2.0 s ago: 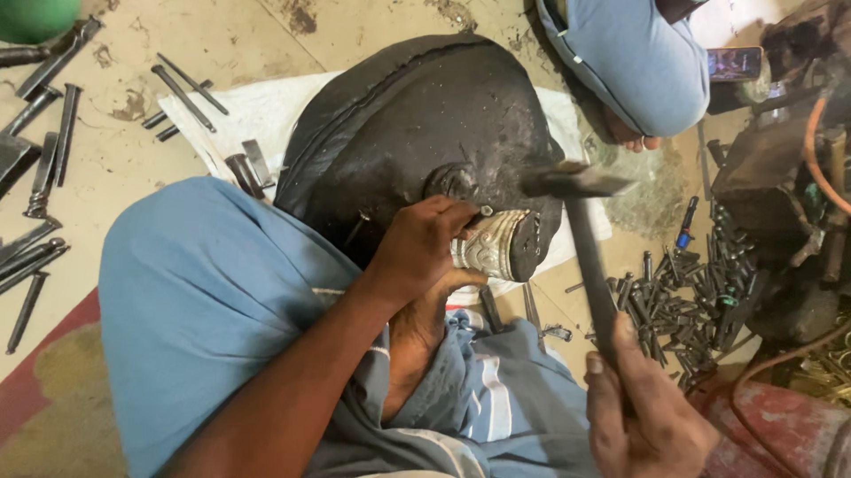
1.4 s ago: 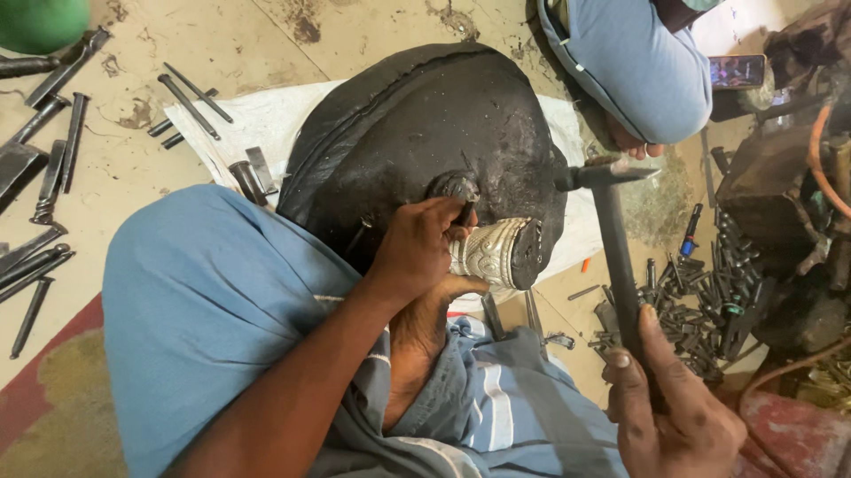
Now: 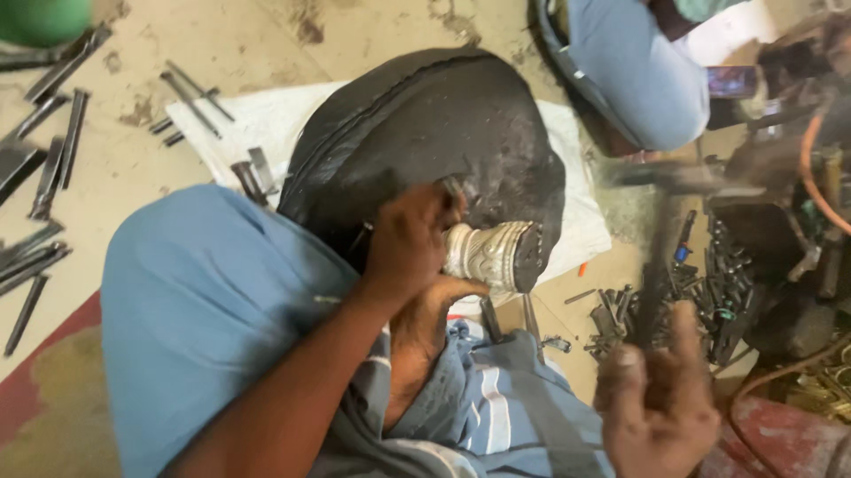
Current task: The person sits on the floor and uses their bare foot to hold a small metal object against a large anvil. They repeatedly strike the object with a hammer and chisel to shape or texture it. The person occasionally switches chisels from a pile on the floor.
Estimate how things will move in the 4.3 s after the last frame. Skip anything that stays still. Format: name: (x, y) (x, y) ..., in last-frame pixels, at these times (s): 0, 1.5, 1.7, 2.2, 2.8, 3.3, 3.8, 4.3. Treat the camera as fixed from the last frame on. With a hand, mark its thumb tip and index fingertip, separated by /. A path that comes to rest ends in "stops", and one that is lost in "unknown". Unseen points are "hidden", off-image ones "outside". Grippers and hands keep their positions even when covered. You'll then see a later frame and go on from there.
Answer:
steel hammer with dark handle: (658, 252) (544, 227) (569, 263) (555, 284) (568, 274) (536, 275) (555, 278) (554, 292)
small steel chisel punch: (453, 203) (448, 217) (452, 219) (459, 223) (449, 218) (447, 221) (452, 225) (437, 206)
left hand: (441, 220)/(454, 198) (447, 232)/(457, 227) (436, 232)/(455, 229) (478, 290)/(461, 233) (425, 230)/(444, 226) (426, 232)/(452, 227) (430, 232)/(458, 218) (438, 218)/(447, 216)
right hand: (633, 352)/(683, 305) (541, 301)/(547, 284) (568, 347)/(564, 322) (568, 386)/(584, 322) (584, 385)/(599, 331) (558, 389)/(568, 324) (553, 388)/(573, 340) (554, 384)/(576, 342)

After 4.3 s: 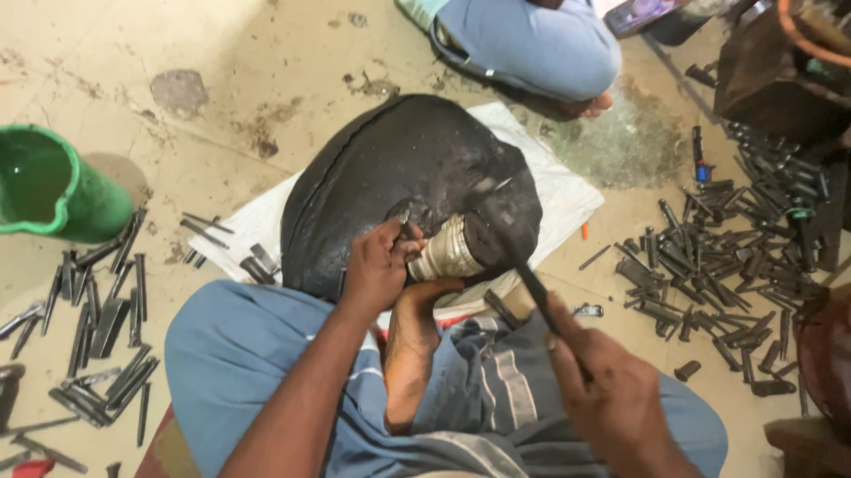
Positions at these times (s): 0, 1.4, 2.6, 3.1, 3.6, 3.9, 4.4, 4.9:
steel hammer with dark handle: (516, 262) (489, 241) (511, 250) (563, 193) (476, 260) (480, 259) (518, 248) (532, 228)
small steel chisel punch: (403, 231) (418, 238) (412, 232) (412, 234) (421, 238) (423, 242) (411, 226) (410, 231)
right hand: (550, 343)/(553, 298) (544, 332)/(535, 284) (551, 336)/(551, 290) (589, 316)/(593, 259) (534, 347)/(523, 300) (532, 353)/(529, 307) (558, 335)/(563, 292) (570, 322)/(581, 271)

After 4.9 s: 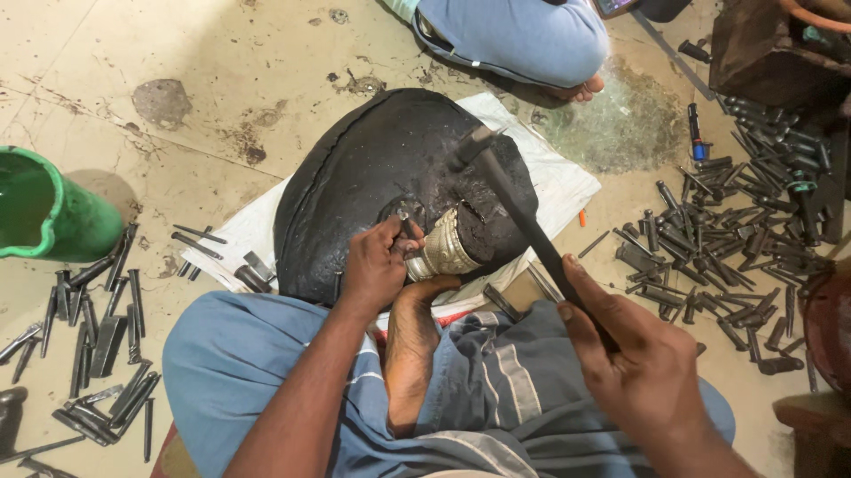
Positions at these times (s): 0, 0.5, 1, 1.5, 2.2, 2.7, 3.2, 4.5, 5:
steel hammer with dark handle: (525, 222) (483, 224) (472, 250) (524, 228) (565, 166) (499, 182) (482, 240) (451, 216) (516, 244)
right hand: (570, 315)/(577, 262) (538, 312)/(530, 260) (537, 326)/(530, 280) (560, 314)/(570, 267) (604, 288)/(615, 235) (554, 289)/(557, 237) (529, 310)/(529, 264) (460, 261)/(461, 229) (543, 315)/(545, 263)

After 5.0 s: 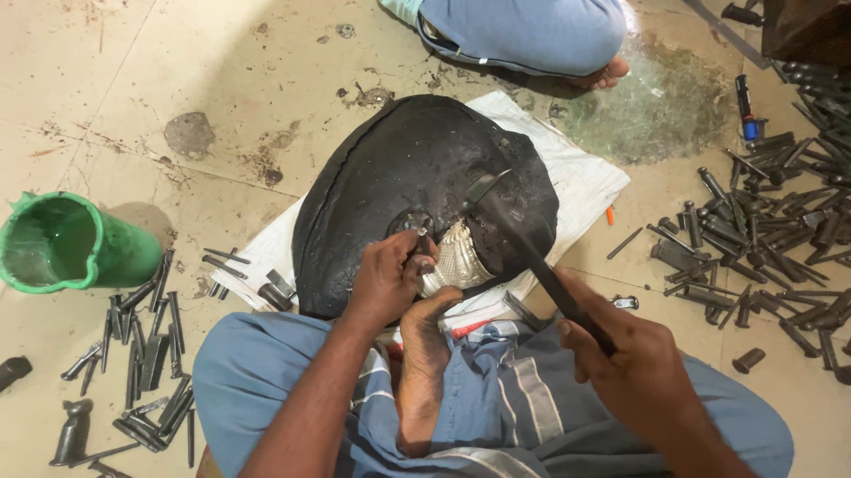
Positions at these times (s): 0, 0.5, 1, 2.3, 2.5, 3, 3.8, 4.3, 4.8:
steel hammer with dark handle: (528, 252) (515, 247) (543, 242) (634, 184) (492, 258) (527, 240) (549, 229) (492, 256) (503, 255)
right hand: (559, 328)/(561, 271) (566, 334)/(563, 280) (577, 327)/(583, 279) (639, 317)/(666, 265) (546, 341)/(534, 290) (567, 331)/(571, 284) (586, 320)/(595, 269) (545, 334)/(529, 285) (540, 343)/(538, 303)

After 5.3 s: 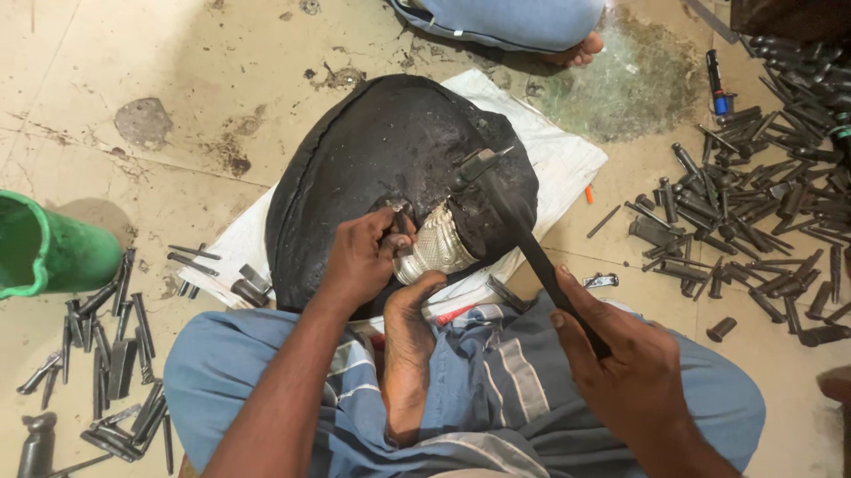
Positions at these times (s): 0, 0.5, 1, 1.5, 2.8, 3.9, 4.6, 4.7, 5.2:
steel hammer with dark handle: (523, 235) (603, 153) (478, 237) (523, 226) (489, 223) (536, 190) (485, 229) (500, 219) (517, 216)
right hand: (559, 320)/(564, 270) (614, 283)/(641, 232) (532, 318)/(524, 277) (555, 307)/(561, 259) (537, 306)/(531, 261) (570, 284)/(579, 232) (531, 305)/(521, 257) (540, 294)/(540, 247) (556, 297)/(559, 250)

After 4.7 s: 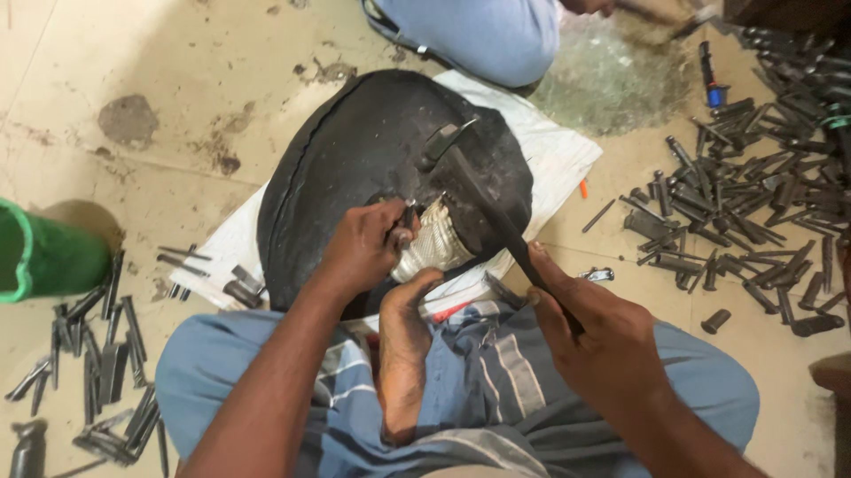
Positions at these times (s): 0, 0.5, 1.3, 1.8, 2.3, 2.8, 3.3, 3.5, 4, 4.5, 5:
steel hammer with dark handle: (495, 215) (512, 212) (474, 221) (488, 212) (484, 157) (457, 206) (454, 229) (497, 230) (498, 230) (548, 184) (490, 239)
small steel chisel punch: (406, 215) (393, 208) (400, 214) (407, 213) (369, 220) (376, 253) (378, 220) (395, 224) (404, 223) stops
left hand: (406, 229)/(406, 224) (399, 226)/(398, 220) (404, 227)/(402, 222) (409, 228)/(406, 223) (383, 227)/(384, 225) (394, 259)/(395, 255) (387, 232)/(393, 224) (400, 238)/(399, 233) (405, 242)/(399, 237) (410, 239)/(400, 235) (416, 241)/(405, 237)
right hand: (536, 291)/(536, 244) (552, 293)/(555, 246) (522, 295)/(513, 244) (532, 298)/(525, 250) (475, 231)/(473, 204) (445, 249)/(440, 216) (464, 266)/(463, 238) (513, 288)/(519, 259) (532, 307)/(530, 254) (562, 278)/(574, 216) (536, 311)/(531, 258)

